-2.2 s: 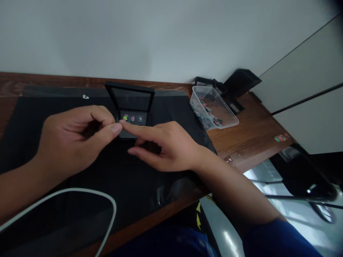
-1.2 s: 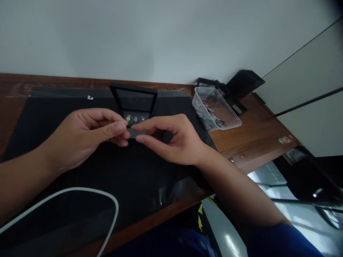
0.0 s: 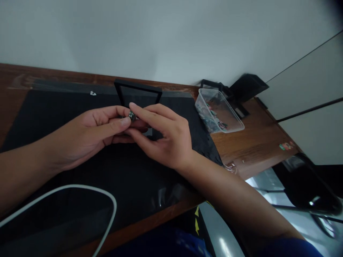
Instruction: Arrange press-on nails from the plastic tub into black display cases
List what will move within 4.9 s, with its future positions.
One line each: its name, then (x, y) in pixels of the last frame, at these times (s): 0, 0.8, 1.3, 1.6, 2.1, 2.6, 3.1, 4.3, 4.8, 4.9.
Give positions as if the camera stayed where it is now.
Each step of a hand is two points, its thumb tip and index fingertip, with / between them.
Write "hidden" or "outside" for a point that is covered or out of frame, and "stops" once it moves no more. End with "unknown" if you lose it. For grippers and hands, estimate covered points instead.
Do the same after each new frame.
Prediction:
dark green press-on nail with white pattern: (132, 116) (151, 117) (150, 118) stops
left hand: (137, 119)/(142, 122) (132, 123)/(136, 116) (133, 123)/(136, 108) (132, 123)/(137, 114) (131, 122)/(135, 111) (130, 122)/(134, 115) (129, 122)/(135, 115) (129, 120)/(130, 111) stops
right hand: (133, 124)/(122, 107) (146, 123)/(148, 113) (146, 123)/(146, 113) (146, 124)/(146, 114) (146, 126)/(147, 116) (145, 125)/(146, 116) (146, 125)/(147, 114) (234, 82)/(214, 101) (206, 120)/(209, 121) (207, 119)/(209, 121)

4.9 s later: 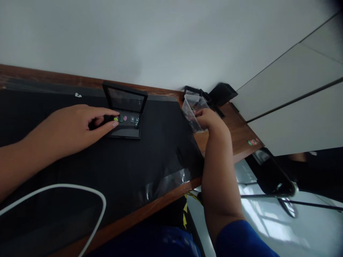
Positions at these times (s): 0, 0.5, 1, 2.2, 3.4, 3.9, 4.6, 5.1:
pink patterned press-on nail: hidden hidden (193, 98) (124, 128) (128, 131) (127, 139) (127, 137) (110, 115)
left hand: (115, 122)/(116, 114) (115, 122)/(115, 113) (113, 122)/(114, 113) (121, 127)/(125, 128) (126, 136)/(135, 128) (124, 135)/(137, 136) (126, 138)/(132, 137) (112, 116)/(111, 110)
right hand: (190, 120)/(192, 122) (194, 121)/(194, 125) (194, 90)/(195, 93) (123, 136)/(124, 121) (121, 150)/(129, 138) (121, 162)/(129, 145) (122, 154)/(130, 144) (183, 90)/(184, 97)

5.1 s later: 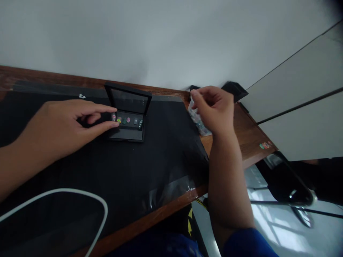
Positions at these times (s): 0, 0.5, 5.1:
pink patterned press-on nail: (114, 117) (116, 126) (116, 125)
left hand: (115, 118)/(114, 111) (114, 131)/(116, 118) (116, 128)/(113, 118)
right hand: (190, 90)/(191, 97) (197, 118)/(197, 115) (173, 106)/(174, 93)

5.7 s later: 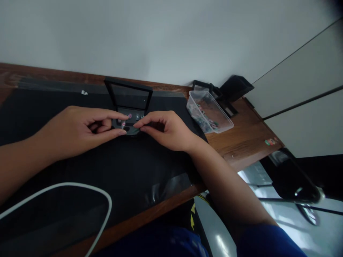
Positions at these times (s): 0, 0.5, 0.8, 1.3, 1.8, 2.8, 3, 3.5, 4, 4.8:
pink patterned press-on nail: (123, 124) (121, 121) (121, 121) (118, 117) (122, 123) (123, 126) (123, 126) (120, 125) (120, 125) (116, 127)
long green press-on nail: (132, 128) (137, 128) (137, 129) (134, 130) (135, 128) (141, 127) (142, 127) (133, 129) (133, 129) (129, 127)
left hand: (123, 128)/(125, 118) (122, 125)/(123, 116) (121, 125)/(122, 117) (118, 119)/(120, 112) (122, 127)/(125, 117) (123, 130)/(127, 120) (123, 132)/(127, 121) (121, 131)/(122, 123) (123, 130)/(123, 123) (117, 132)/(118, 124)
right hand: (140, 128)/(134, 130) (143, 127)/(134, 121) (141, 131)/(137, 128) (134, 133)/(131, 131) (138, 128)/(135, 128) (139, 123)/(148, 131) (144, 125)/(151, 132) (137, 129)/(153, 135) (138, 128)/(145, 135) (131, 132)/(139, 134)

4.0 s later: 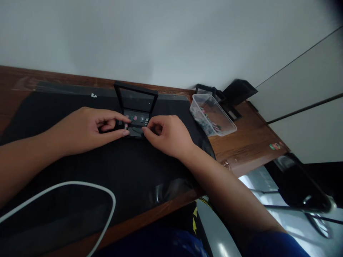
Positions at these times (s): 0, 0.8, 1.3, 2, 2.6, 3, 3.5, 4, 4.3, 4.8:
long green press-on nail: (138, 131) (134, 129) (131, 128) stops
left hand: (129, 131)/(128, 124) (123, 134)/(124, 126) (123, 133)/(124, 125) (123, 130)/(123, 124) stops
right hand: (143, 130)/(149, 137) (136, 133)/(144, 135) (135, 133)/(134, 134) (140, 135)/(130, 134) (140, 134)/(127, 135) (139, 134)/(126, 135) (210, 98)/(205, 98) (197, 121)/(199, 123) (199, 117)/(201, 120) (202, 113)/(204, 114)

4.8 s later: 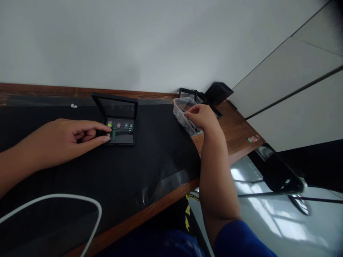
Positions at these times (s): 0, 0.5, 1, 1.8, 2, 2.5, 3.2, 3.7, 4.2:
dark brownish press-on nail: (184, 112) (183, 105) (169, 100) (129, 120) (122, 128) (124, 132) (124, 136) (132, 136) (140, 138)
right hand: (186, 115)/(187, 116) (185, 103)/(186, 103) (170, 104)/(173, 105) (131, 121)/(126, 114) (129, 126)/(120, 128) (131, 132)/(125, 134) (127, 138)/(122, 138) (134, 139)/(127, 131) (141, 143)/(141, 135)

